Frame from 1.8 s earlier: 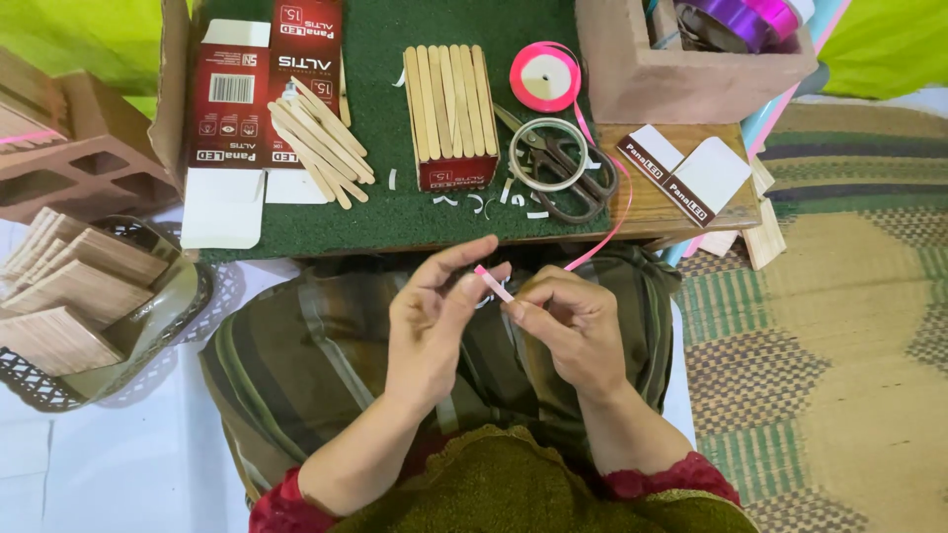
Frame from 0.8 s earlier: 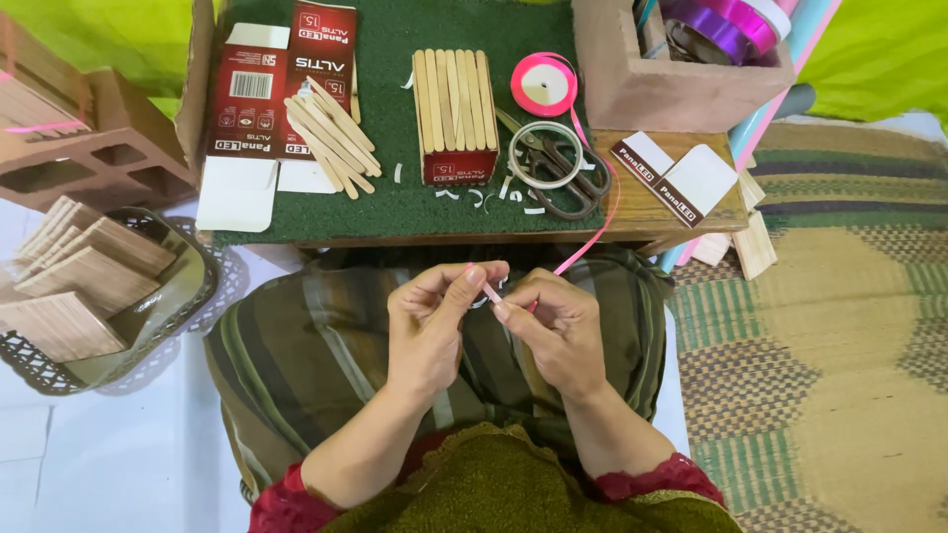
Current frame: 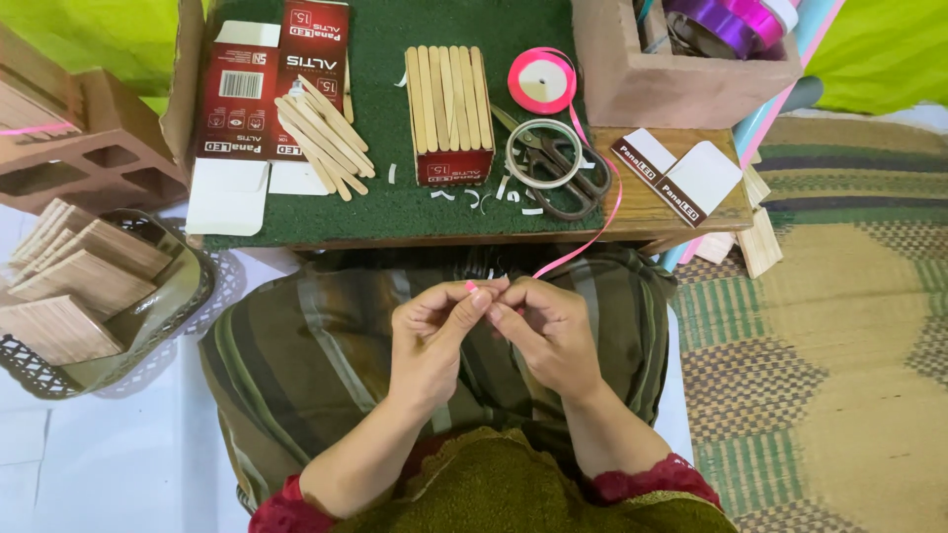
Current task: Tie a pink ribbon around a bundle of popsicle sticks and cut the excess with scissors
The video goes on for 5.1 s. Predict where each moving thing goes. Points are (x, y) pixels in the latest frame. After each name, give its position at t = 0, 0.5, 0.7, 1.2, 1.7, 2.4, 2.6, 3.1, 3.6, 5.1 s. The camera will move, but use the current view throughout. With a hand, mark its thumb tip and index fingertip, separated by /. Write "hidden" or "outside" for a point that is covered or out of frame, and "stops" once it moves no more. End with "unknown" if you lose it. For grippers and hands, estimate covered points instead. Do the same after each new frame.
pink ribbon: (486, 299) (483, 286) (482, 283) (478, 283) (470, 281) (480, 280) (480, 277) (477, 237) (468, 209) (486, 227)
left hand: (489, 290)/(495, 294) (478, 268)/(484, 278) (474, 263)/(479, 276) (475, 275)/(484, 283) (458, 263)/(469, 269) (469, 269)/(482, 269) (437, 258)/(457, 253) (337, 214)/(353, 204) (356, 175)/(338, 154) (463, 209)/(453, 192)
right hand: (485, 307)/(490, 324) (484, 291)/(487, 304) (484, 288)/(482, 297) (483, 293)/(485, 302) (475, 289)/(478, 301) (488, 285)/(483, 295) (506, 289)/(501, 293) (572, 248)/(572, 253) (553, 202)/(553, 209) (548, 190)/(553, 185)

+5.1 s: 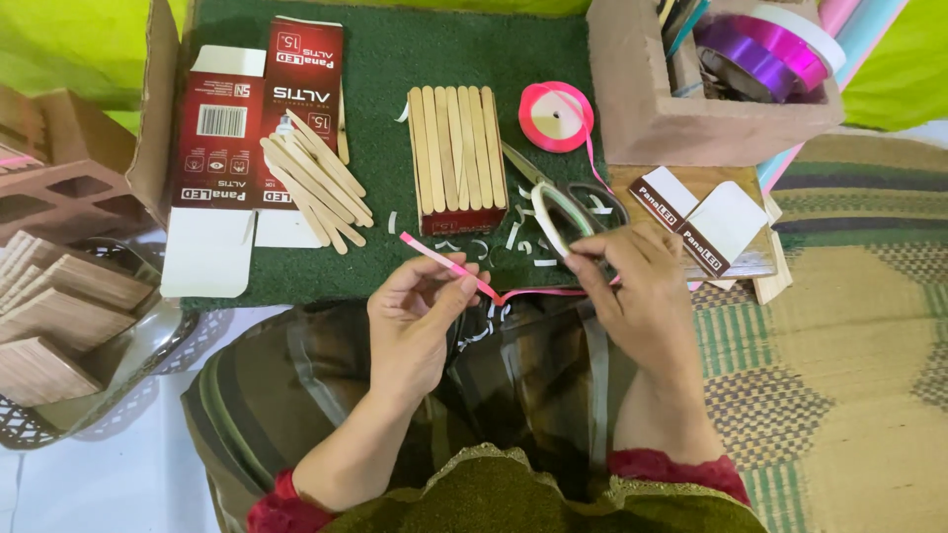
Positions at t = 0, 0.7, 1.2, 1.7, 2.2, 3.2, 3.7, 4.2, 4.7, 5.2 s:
pink ribbon: (496, 298) (490, 335) (475, 360) (449, 345) (464, 352) (440, 341) (454, 353) (470, 344) (445, 337) (477, 343)
thin white tape roll: (564, 222) (525, 311) (526, 325) (509, 335) (513, 336) (495, 339) (497, 345) (510, 375) (513, 353) (540, 422)
left hand: (471, 279)/(459, 256) (488, 318)/(471, 279) (455, 331)/(454, 313) (466, 356)/(462, 332) (491, 372)/(492, 358) (459, 341)/(451, 342) (496, 355)/(478, 356) (493, 348)/(491, 346) (470, 341)/(481, 333) (484, 335)/(503, 317)
right hand: (566, 258)/(571, 252) (521, 355)/(527, 345) (541, 355)/(549, 332) (499, 375)/(493, 361) (498, 375)/(502, 374) (500, 386)/(503, 373) (496, 390)/(494, 374) (524, 369)/(524, 369) (533, 344)/(532, 349) (550, 372)/(549, 380)

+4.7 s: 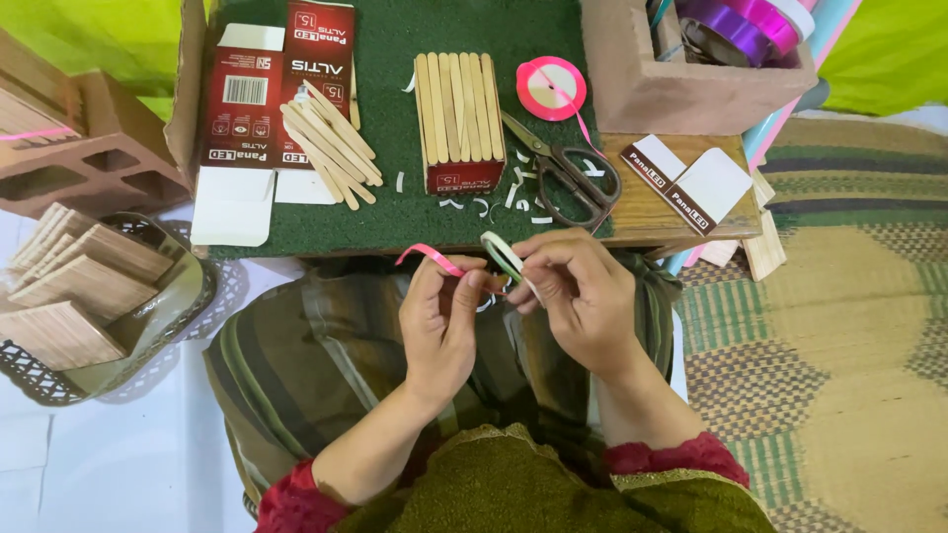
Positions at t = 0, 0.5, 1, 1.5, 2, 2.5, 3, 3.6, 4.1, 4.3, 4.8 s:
pink ribbon: (452, 268) (481, 276) (483, 278) (487, 291) (480, 288) (466, 278) (457, 263) (467, 247) (479, 254) (484, 255) (492, 256)
thin white tape roll: (512, 268) (537, 328) (525, 328) (524, 336) (520, 326) (517, 303) (517, 289) (516, 293) (523, 311) stops
black-handled scissors: (563, 170) (563, 170) (563, 170) (563, 170) (563, 170) (560, 165) (571, 166) (639, 257) (634, 273) (634, 277) (642, 279)
left hand: (474, 271)/(484, 265) (487, 268)/(504, 254) (497, 284)/(512, 272) (522, 305)/(518, 295) (514, 288)/(509, 280) (491, 268)/(490, 263) (485, 255)/(486, 252) (496, 248)/(501, 253) (510, 263)/(517, 265) (514, 264)/(520, 266) (522, 264)/(525, 270)
right hand: (530, 263)/(529, 271) (545, 290)/(545, 299) (531, 282)/(528, 283) (538, 280)/(520, 285) (544, 286)/(514, 276) (574, 179)/(578, 164) (598, 197)/(595, 143) (667, 333)/(609, 240) (662, 342)/(597, 253) (659, 342)/(595, 255) (658, 328)/(606, 258)

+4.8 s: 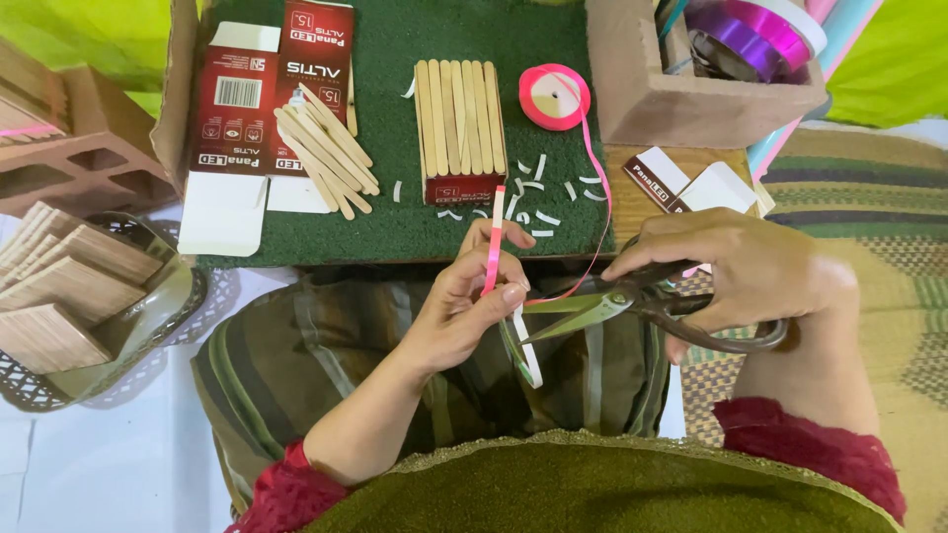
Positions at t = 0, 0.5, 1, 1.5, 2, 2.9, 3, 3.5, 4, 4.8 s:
pink ribbon: (490, 278) (487, 279) (482, 276) (471, 271) (470, 267) (460, 263) (459, 263) (471, 278) (480, 282) (465, 269)
thin white tape roll: (521, 348) (522, 349) (521, 344) (527, 318) (529, 307) (564, 201) (558, 188) (549, 192) stops
black-handled scissors: (644, 302) (644, 297) (638, 298) (622, 214) (564, 196) stops
left hand: (521, 288)/(524, 294) (516, 288)/(522, 290) (512, 282)/(518, 287) (496, 269)/(502, 283) (496, 267)/(507, 264) (478, 260)/(485, 258) (479, 260)/(485, 256) (495, 275)/(504, 266) (506, 287)/(519, 276) (466, 277)/(493, 239)
right hand: (659, 354)/(608, 280) (659, 309)/(612, 276) (659, 316)/(611, 280) (622, 240)/(620, 195) (564, 225)/(563, 223) (541, 235)/(553, 225) (532, 224)/(540, 215) (515, 267)/(514, 258) (527, 268)/(526, 275) (522, 283)/(514, 296)

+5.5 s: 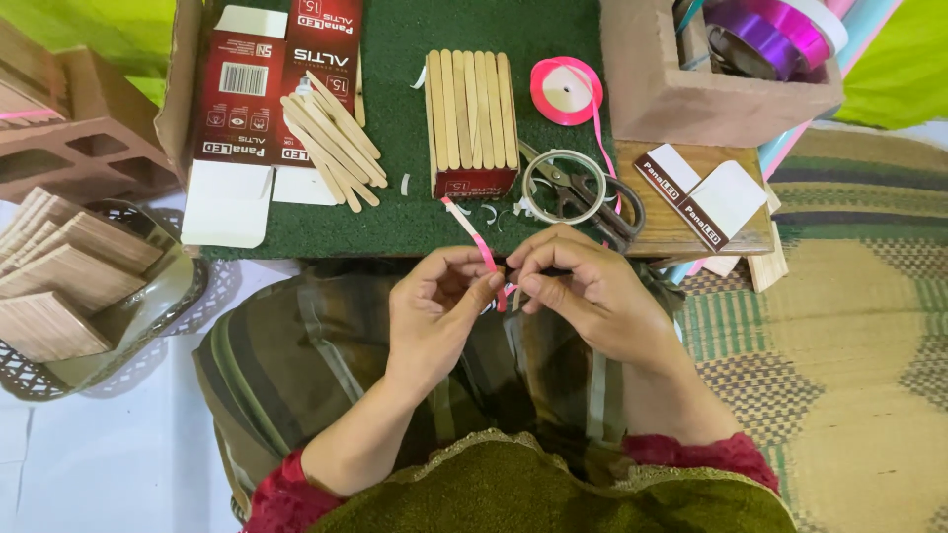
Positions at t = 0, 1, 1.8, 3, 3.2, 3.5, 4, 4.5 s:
pink ribbon: (495, 275) (505, 288) stops
left hand: (500, 276)/(489, 252) (515, 311)/(489, 223) (522, 320)/(497, 223) (522, 327)/(500, 226) (521, 327)/(499, 227) (531, 323)/(501, 227) (527, 324)/(502, 231) (527, 324)/(497, 225)
right hand: (526, 281)/(525, 287) (523, 272)/(520, 279) (512, 283)/(509, 287) (513, 288)/(511, 294) (515, 287)/(511, 291) (514, 289)/(512, 292) stops

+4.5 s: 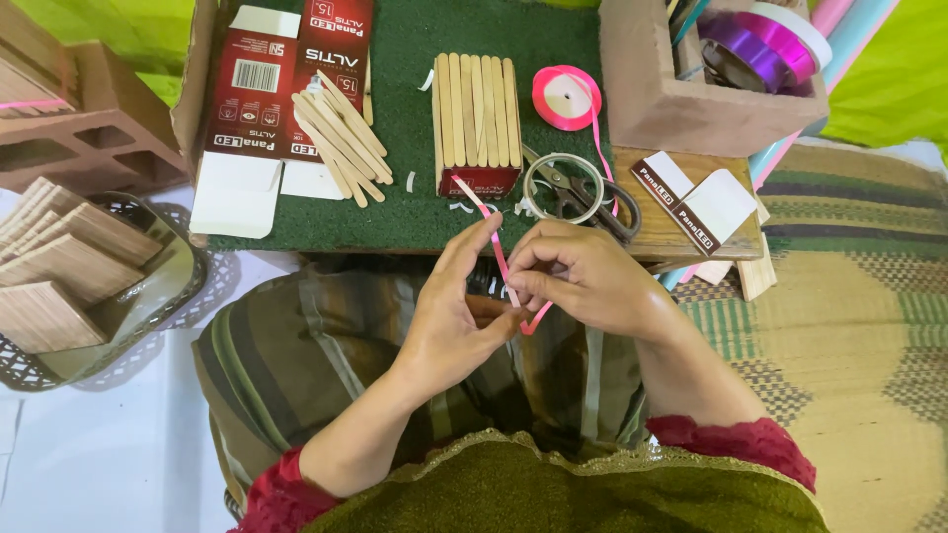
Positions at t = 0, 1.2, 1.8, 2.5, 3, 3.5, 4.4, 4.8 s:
left hand: (528, 314)/(500, 218) (519, 313)/(492, 211) (519, 310)/(492, 209) (520, 320)/(510, 217) (520, 315)/(496, 216) (514, 309)/(485, 217) (491, 276)/(435, 210) (497, 282)/(387, 209)
right hand: (510, 277)/(511, 289) (510, 285)/(507, 277) (521, 288)/(516, 271) (508, 298)/(514, 300) (514, 268)/(511, 291) (516, 277)/(508, 286) (509, 294)/(501, 294) (507, 293)/(502, 297)

